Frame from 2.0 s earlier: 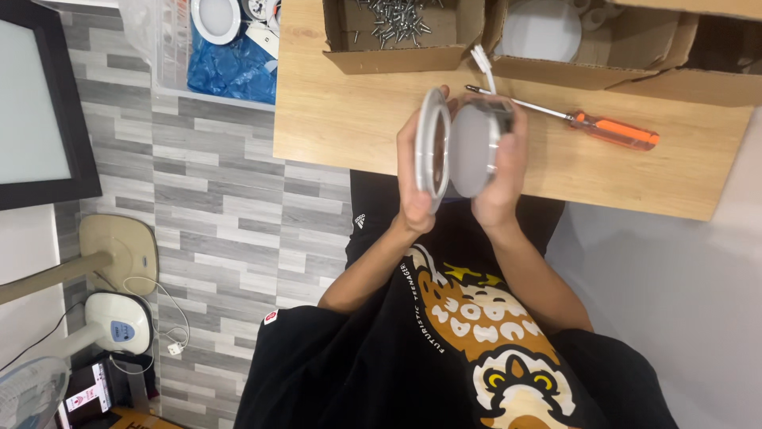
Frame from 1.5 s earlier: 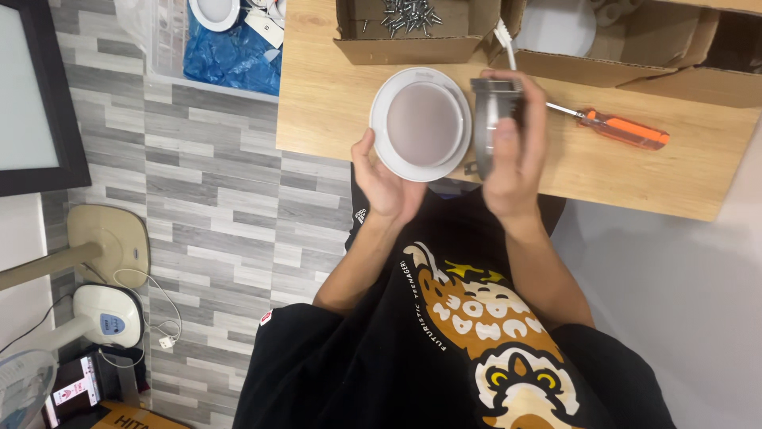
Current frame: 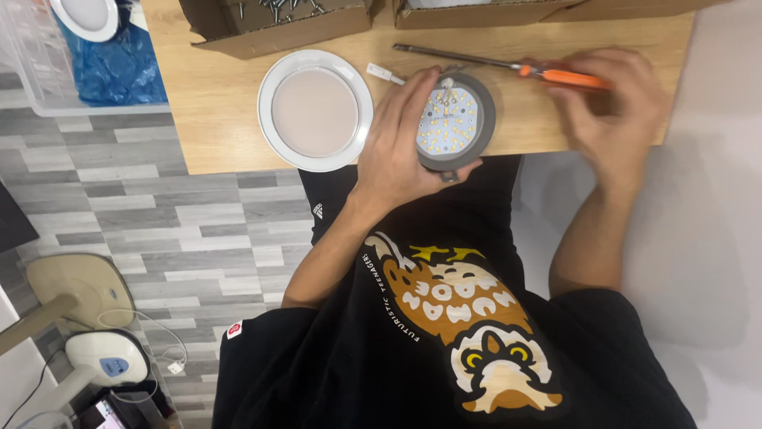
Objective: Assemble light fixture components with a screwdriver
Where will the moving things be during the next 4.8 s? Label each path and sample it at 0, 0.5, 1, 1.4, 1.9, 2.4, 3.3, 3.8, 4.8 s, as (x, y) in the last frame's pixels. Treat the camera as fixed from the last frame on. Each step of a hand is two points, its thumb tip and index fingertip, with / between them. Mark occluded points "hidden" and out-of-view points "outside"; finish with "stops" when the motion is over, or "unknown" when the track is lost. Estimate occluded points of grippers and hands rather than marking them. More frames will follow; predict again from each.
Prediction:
orange-handled screwdriver: (526, 69) (658, 117) (615, 123) (593, 126) (585, 102) (582, 110) (569, 130) (542, 162) (538, 115)
left hand: (482, 161)/(434, 78) (477, 151)/(428, 80) (478, 149)/(428, 80) stops
right hand: (552, 76)/(574, 68) (745, 132)/(704, 129) (723, 144)/(690, 110) (699, 151)/(687, 100) (635, 90)/(637, 92) (659, 105)/(644, 75) (662, 136)/(637, 95) (616, 190)/(592, 159) (576, 112)/(596, 91)

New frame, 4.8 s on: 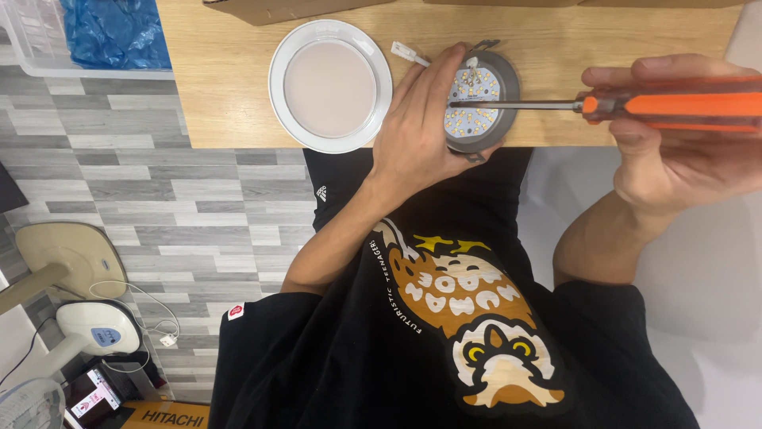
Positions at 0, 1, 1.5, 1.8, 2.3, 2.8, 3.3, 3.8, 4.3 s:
orange-handled screwdriver: (589, 106) (538, 109) (526, 94) (577, 80) (612, 50) (581, 74) (578, 76) (651, 122) (535, 178)
grey round LED housing: (475, 101) (475, 101) (476, 101) (476, 102) (475, 101) (474, 101) (475, 101) (476, 109) (485, 141)
left hand: (502, 134)/(457, 55) (501, 134)/(459, 53) (501, 137)/(459, 55) (501, 138)/(458, 56) (501, 137)/(458, 56) (501, 137)/(458, 55) (499, 136)/(459, 54) (501, 159)/(456, 64) (505, 194)/(451, 111)
right hand: (626, 106)/(648, 84) (564, 122)/(568, 86) (544, 115)/(639, 45) (618, 73)/(640, 40) (665, 44)/(692, 11) (596, 69)/(617, 50) (579, 74)/(647, 31) (728, 74)/(709, 12) (482, 187)/(506, 142)

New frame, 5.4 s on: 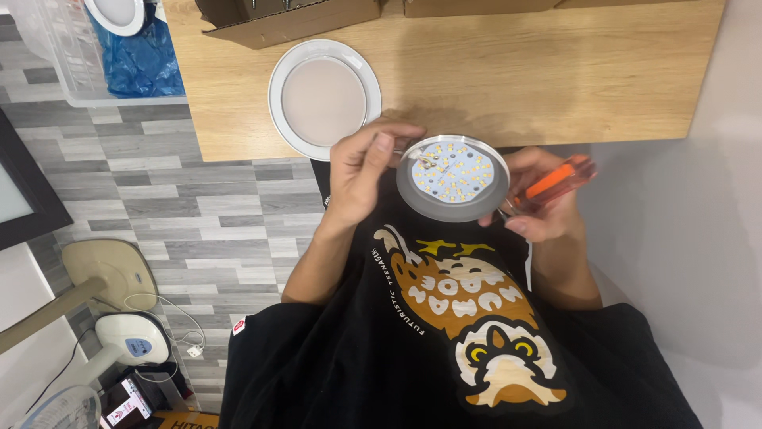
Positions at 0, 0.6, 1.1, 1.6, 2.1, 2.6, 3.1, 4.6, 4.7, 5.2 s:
orange-handled screwdriver: (524, 200) (522, 198) (538, 203) (559, 183) (552, 138) (569, 74) (553, 45) (531, 44) stops
grey round LED housing: (452, 178) (449, 181) (459, 184) (455, 174) (350, 93) hidden hidden hidden hidden hidden
white plastic trim ring: (324, 100) (324, 100) (324, 100) (324, 100) (324, 100) (324, 100) (324, 100) (503, 123) (510, 122) (545, 118)
frosted diffuser disc: (324, 102) (324, 102) (324, 102) (324, 102) (324, 102) (324, 102) (324, 102) (462, 61) (464, 28) outside
left hand: (387, 137)/(419, 131) (371, 126)/(406, 123) (414, 184)/(430, 151) (414, 218)/(415, 156) (323, 150)/(294, 84) unknown
right hand: (508, 226)/(496, 171) (510, 220)/(501, 177) (487, 201)/(503, 177) (508, 191)/(514, 154) (546, 150)/(569, 118) (528, 64)/(520, 54) (515, 51)/(495, 40) (583, 117)/(520, 98) (592, 117)/(530, 100) (632, 133)/(551, 118)

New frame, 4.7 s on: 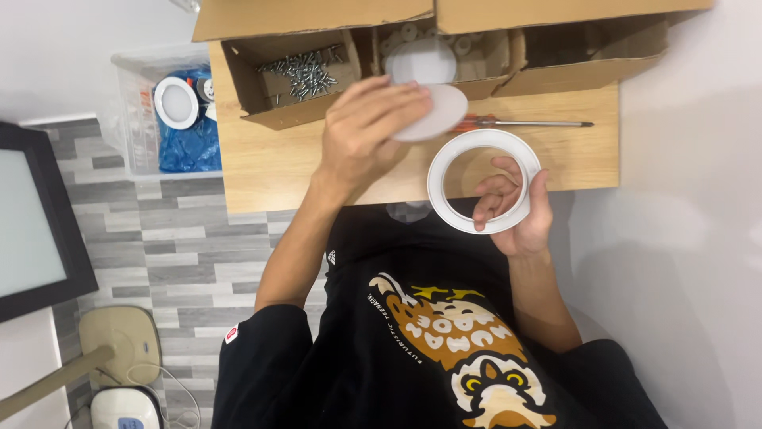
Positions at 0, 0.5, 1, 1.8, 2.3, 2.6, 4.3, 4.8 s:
white plastic trim ring: (483, 181) (509, 176) (503, 179) (423, 196) (436, 208) (551, 62) hidden hidden
frosted diffuser disc: (426, 112) (431, 83) stops
left hand: (412, 116)/(429, 105) (420, 83)/(434, 78) (430, 139)/(430, 102) (381, 200)/(390, 210) (371, 226)/(365, 213) (374, 242)/(378, 240) unknown
right hand: (544, 173)/(494, 162) (573, 183)/(510, 175) (575, 185)/(495, 194) (452, 204)/(460, 173) (469, 204)/(474, 196) (605, 93)/(574, 91) (393, 214)/(390, 208) (429, 220)/(432, 223)

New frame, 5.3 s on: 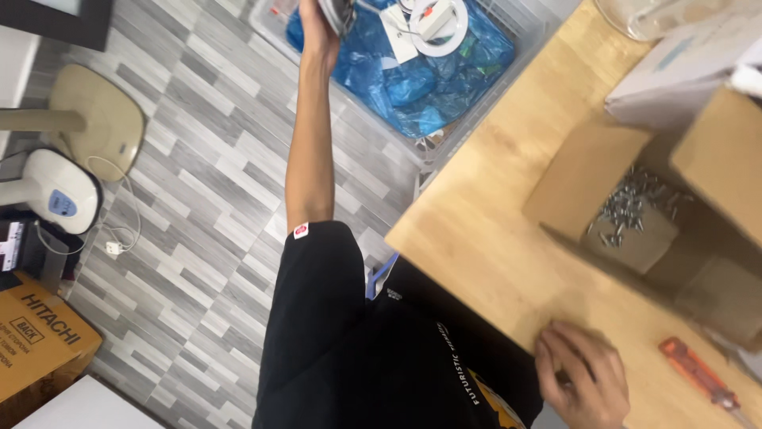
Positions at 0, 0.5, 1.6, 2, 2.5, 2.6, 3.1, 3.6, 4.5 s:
orange-handled screwdriver: (724, 398) (724, 398) (724, 398) (724, 398) (724, 398) (724, 398) (724, 398) (724, 398) outside
white-rimmed frosted light cover: (329, 14) (218, 192) outside outside (527, 303) (526, 300) (507, 287) (511, 297) (511, 297)
grey round LED housing: (342, 12) (261, 159) outside outside outside outside outside (620, 428) (605, 378)
left hand: outside (229, 205)/(241, 157) outside outside/(592, 405) (487, 295)/(547, 293) (483, 293)/(537, 288) (462, 304)/(447, 249) outside/(641, 425) (600, 411)/(613, 347)
right hand: (539, 337)/(544, 334) (542, 378)/(551, 376) outside outside outside/(644, 401) outside/(663, 406) outside/(674, 428) (701, 426)/(659, 384) outside

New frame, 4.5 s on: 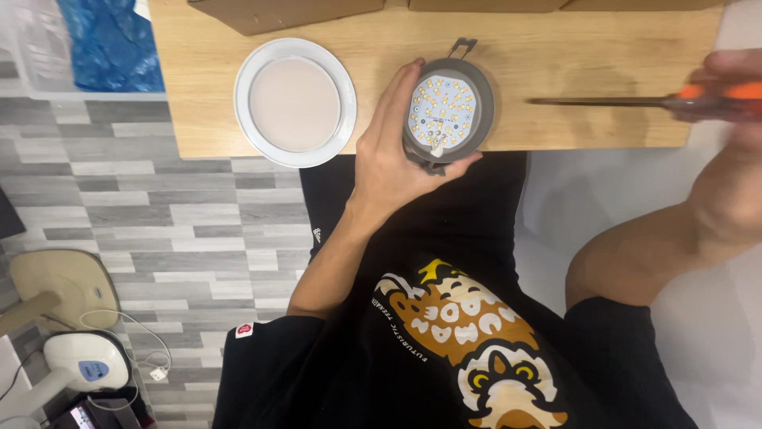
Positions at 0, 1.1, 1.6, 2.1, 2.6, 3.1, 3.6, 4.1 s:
orange-handled screwdriver: (683, 102) (627, 110) (597, 134) (603, 113) (630, 63) (629, 63) (582, 87) (598, 64)
right hand: (742, 96)/(718, 82) (716, 116)/(695, 71) (662, 143)/(639, 138) (658, 108)/(645, 91) (710, 58)/(695, 10) (703, 60)/(664, 60) (601, 112)/(631, 49) (667, 70)/(652, 14)

